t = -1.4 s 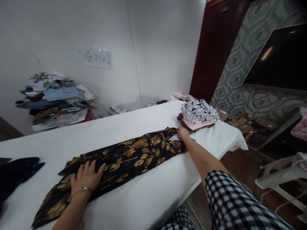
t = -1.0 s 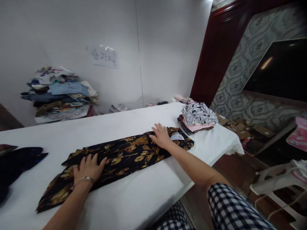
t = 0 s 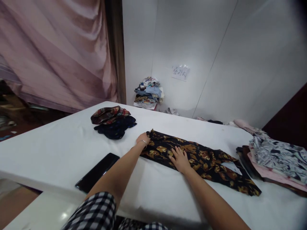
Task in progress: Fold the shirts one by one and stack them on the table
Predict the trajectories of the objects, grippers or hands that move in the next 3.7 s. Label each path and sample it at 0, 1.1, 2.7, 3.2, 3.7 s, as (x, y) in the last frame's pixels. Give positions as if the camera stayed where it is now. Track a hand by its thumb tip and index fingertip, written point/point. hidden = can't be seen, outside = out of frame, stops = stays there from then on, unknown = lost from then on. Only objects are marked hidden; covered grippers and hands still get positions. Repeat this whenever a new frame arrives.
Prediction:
black shirt with gold floral print: (194, 157) (208, 162) (172, 152) stops
left hand: (150, 139)/(148, 136) (185, 137)/(181, 137) (149, 140)/(146, 141) unknown
right hand: (170, 156)/(172, 148) (188, 144)/(181, 142) (195, 150)/(198, 143) (197, 149)/(195, 145) (205, 147)/(203, 144)

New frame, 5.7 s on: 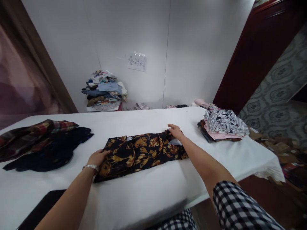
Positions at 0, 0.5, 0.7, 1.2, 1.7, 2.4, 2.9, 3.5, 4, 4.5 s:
black shirt with gold floral print: (141, 153) (141, 152) (141, 152) (143, 153) (161, 149) (162, 146) (156, 150) (152, 158) (154, 159) (159, 114)
left hand: (112, 152)/(109, 153) (111, 149)/(107, 152) (110, 150)/(108, 152) (113, 150)/(111, 151) (150, 132)/(149, 131) (146, 143)/(143, 141) (137, 149)/(135, 147) (131, 152)/(126, 154) (152, 145)/(149, 142) (143, 118)/(144, 115)
right hand: (171, 129)/(167, 126) (159, 139)/(159, 135) (157, 141)/(157, 136) (143, 145)/(143, 137) (160, 137)/(151, 140) (162, 149)/(165, 137) (183, 146)/(184, 138) (168, 165)/(175, 155) (162, 160)/(161, 158) (173, 125)/(173, 121)

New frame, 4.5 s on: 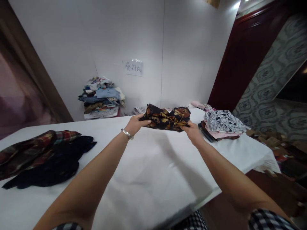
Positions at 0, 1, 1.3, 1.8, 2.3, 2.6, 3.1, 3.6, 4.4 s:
black shirt with gold floral print: (166, 118) (167, 159) (165, 155) (170, 158) (168, 159) (168, 160) (164, 160) (165, 160) (164, 154)
left hand: (152, 123)/(151, 119) (152, 154)/(150, 158) (152, 150)/(149, 149) (160, 158)/(161, 158) (147, 159)/(148, 160) (153, 156)/(153, 156) (147, 160)/(147, 161) (148, 155)/(144, 159) (155, 153)/(154, 153)
right hand: (179, 127)/(179, 124) (184, 150)/(182, 147) (180, 149)/(178, 143) (180, 143)/(184, 148) (186, 148)/(186, 145) (181, 150)/(178, 142) (177, 161)/(175, 151) (185, 150)/(185, 146) (184, 138)/(185, 135)

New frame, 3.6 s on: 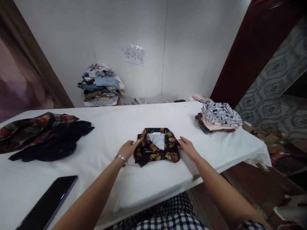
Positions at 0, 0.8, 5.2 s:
black shirt with gold floral print: (157, 148) (157, 141) hidden
left hand: (140, 141)/(137, 145) (147, 140)/(147, 140) (41, 130)/(19, 121)
right hand: (177, 140)/(178, 136) (178, 128)/(179, 126) unknown

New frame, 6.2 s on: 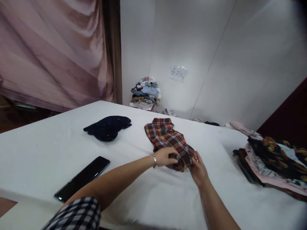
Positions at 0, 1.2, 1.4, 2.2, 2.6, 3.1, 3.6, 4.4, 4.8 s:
red and brown plaid shirt: (170, 142) (184, 113) (187, 147) (178, 138) (181, 143) (179, 141) (180, 150) (182, 157) (178, 157)
left hand: (175, 161)/(177, 156) (208, 129)/(212, 129) (217, 181)/(221, 178) unknown
right hand: (193, 157)/(196, 151) (214, 156)/(208, 150) (223, 158)/(213, 155) (211, 156)/(208, 152) (201, 157)/(199, 155) (210, 153)/(204, 151) (210, 157)/(211, 156) (229, 157)/(227, 158) (227, 151)/(227, 150)

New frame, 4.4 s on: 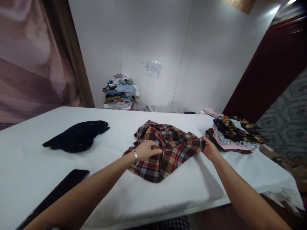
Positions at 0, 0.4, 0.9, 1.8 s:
red and brown plaid shirt: (164, 148) (162, 149) (158, 118) (161, 129)
left hand: (160, 151)/(158, 148) (148, 131)/(147, 129) (133, 96)/(128, 100) (148, 125)/(147, 128)
right hand: (201, 138)/(200, 139) (199, 133)/(199, 133) (198, 106)/(197, 104) (177, 140)/(173, 140)

